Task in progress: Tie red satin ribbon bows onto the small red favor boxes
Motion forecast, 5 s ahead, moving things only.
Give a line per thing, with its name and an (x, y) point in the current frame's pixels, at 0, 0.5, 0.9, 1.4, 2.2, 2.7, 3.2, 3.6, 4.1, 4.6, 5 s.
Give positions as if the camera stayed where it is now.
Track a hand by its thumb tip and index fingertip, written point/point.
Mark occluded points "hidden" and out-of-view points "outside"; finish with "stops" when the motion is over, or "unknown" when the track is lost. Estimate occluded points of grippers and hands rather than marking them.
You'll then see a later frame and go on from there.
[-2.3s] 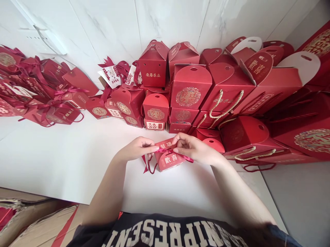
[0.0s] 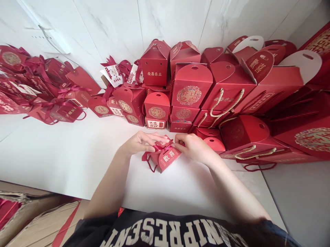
red satin ribbon: (165, 147) (167, 144) (164, 147) (162, 147) (164, 146) (162, 147) (160, 149) (159, 152) (165, 148) (168, 148) (169, 152)
left hand: (158, 151)/(159, 153) (167, 145)/(166, 147) (166, 151)/(167, 147) (167, 149)/(164, 150) (165, 147)/(161, 145) (164, 146)/(161, 147) (163, 143)/(161, 146) (165, 147)/(165, 147) (165, 150)/(163, 148) (163, 145)/(165, 148) (163, 149)/(166, 151)
right hand: (174, 145)/(180, 148) (174, 143)/(183, 149) (170, 145)/(164, 146) (166, 144)/(165, 140) (168, 143)/(168, 145) (165, 144)/(165, 145) (169, 150)/(166, 152) (169, 151)/(166, 153) (169, 148)/(168, 147) (169, 149)/(170, 147) (168, 147)/(165, 148)

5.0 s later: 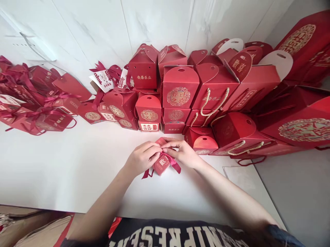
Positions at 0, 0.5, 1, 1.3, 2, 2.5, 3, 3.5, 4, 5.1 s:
small red favor box with gold characters and cord handle: (162, 158) (161, 158) (161, 159) (161, 158) (159, 155) (159, 153) (160, 153) (160, 153) (161, 150) (157, 152)
red satin ribbon: (164, 154) (162, 151) (160, 152) (161, 152) (162, 150) (156, 145) (160, 150) (160, 149) (161, 147) (158, 148)
left hand: (158, 152)/(162, 154) (158, 153)/(158, 147) (152, 148)/(154, 153) (153, 153)/(153, 155) (144, 157)/(145, 156) (153, 151)/(154, 145) (154, 152)/(158, 150) (152, 154)/(156, 149) (152, 143)/(146, 151) (156, 146)/(150, 154)
right hand: (163, 150)/(160, 151) (163, 149)/(163, 152) (163, 150)/(162, 153) (164, 149)/(165, 153) (171, 141)/(170, 142) (160, 147)/(160, 145) (165, 146)/(156, 149) (165, 143)/(153, 141) (169, 171)/(180, 182) (166, 166)/(171, 175)

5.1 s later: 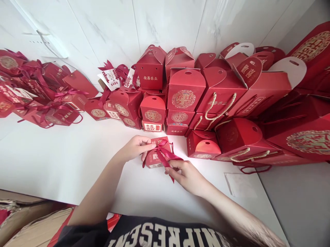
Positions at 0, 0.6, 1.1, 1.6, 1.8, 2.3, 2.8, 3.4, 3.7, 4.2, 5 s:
small red favor box with gold characters and cord handle: (158, 153) (157, 153) (160, 154) (159, 156) (160, 156) (161, 159) (161, 159) (161, 157) (162, 156) (164, 156) (160, 153)
red satin ribbon: (159, 149) (157, 149) (160, 152) (159, 153) (161, 154) (162, 157) (163, 157) (163, 156) (163, 155) (162, 153) (157, 149)
left hand: (157, 147)/(151, 154) (153, 146)/(149, 154) (157, 146)/(148, 154) (157, 146)/(149, 153) (157, 147)/(147, 154) (155, 154)/(151, 161) (161, 156)/(149, 156) (157, 149)/(149, 157) (157, 149)/(150, 157) (154, 150)/(148, 156) (154, 143)/(145, 151)
right hand: (166, 167)/(170, 176) (169, 150)/(168, 151) (166, 146)/(175, 156) (169, 154)/(177, 165) (176, 162)/(183, 173) (164, 144)/(160, 149) (166, 156)/(167, 163) (167, 150)/(171, 157) (170, 145)/(172, 156) (175, 144)/(177, 155) (174, 149)/(174, 145)

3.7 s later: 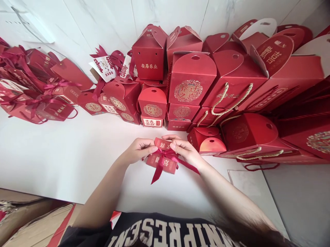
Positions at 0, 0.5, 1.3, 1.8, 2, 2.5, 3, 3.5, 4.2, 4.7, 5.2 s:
small red favor box with gold characters and cord handle: (163, 155) (164, 154) (160, 151) (160, 151) (159, 150) (160, 152) (157, 147) (157, 150) stops
red satin ribbon: (164, 154) (162, 151) (158, 147) (158, 147) (156, 147) (158, 147) (158, 144) (157, 146) (158, 144) (158, 145) (160, 147)
left hand: (158, 148)/(150, 156) (154, 147)/(147, 154) (153, 140)/(145, 149) (154, 139)/(143, 147) (153, 139)/(146, 142) (149, 160)/(142, 169) (147, 155)/(143, 162) (137, 156)/(138, 156) (147, 152)/(143, 161) (148, 141)/(148, 135) (161, 145)/(158, 146)
right hand: (171, 143)/(173, 155) (177, 141)/(179, 153) (175, 147)/(175, 143) (178, 151)/(178, 151) (181, 149)/(176, 142) (161, 139)/(167, 147) (166, 136)/(172, 148) (165, 137)/(170, 148) (164, 136)/(168, 145) (164, 130)/(161, 140) (162, 133)/(168, 143)

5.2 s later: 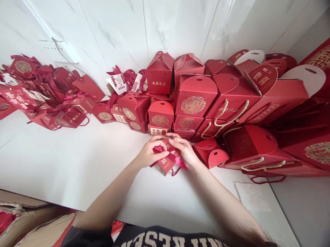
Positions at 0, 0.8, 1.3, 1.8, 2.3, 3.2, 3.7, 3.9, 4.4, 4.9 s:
small red favor box with gold characters and cord handle: (166, 158) (164, 159) (167, 152) (166, 152) (164, 154) (159, 158) stops
red satin ribbon: (168, 154) (163, 154) (166, 149) (167, 146) (163, 150) (159, 154) stops
left hand: (168, 152)/(166, 153) (154, 148)/(156, 148) (158, 149)/(156, 156) (165, 148)/(147, 150) (159, 152)/(151, 157) (156, 146)/(143, 152) (158, 151)/(144, 152) (160, 161)/(146, 155) (158, 163)/(147, 157) (155, 153)/(147, 157)
right hand: (170, 141)/(175, 150) (175, 173)/(172, 166) (171, 173)/(168, 174) (163, 169)/(164, 179) (177, 156)/(177, 159) (177, 159)/(176, 150) (182, 164)/(178, 155) (177, 144)/(173, 148) (165, 147)/(170, 157) (168, 146)/(171, 156)

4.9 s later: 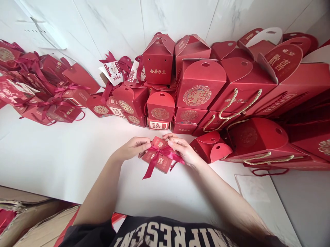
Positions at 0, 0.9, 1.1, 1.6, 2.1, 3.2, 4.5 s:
left hand: (155, 149)/(147, 153) (154, 144)/(148, 154) (154, 144)/(147, 153) (155, 146)/(146, 153) (151, 148)/(152, 142) (149, 159)/(146, 167) (156, 171)/(155, 128)
right hand: (168, 141)/(171, 151) (178, 145)/(177, 137) (181, 146)/(181, 140) (184, 151)/(187, 145) (187, 150)/(184, 144) (173, 131)/(174, 148) (184, 140)/(180, 135)

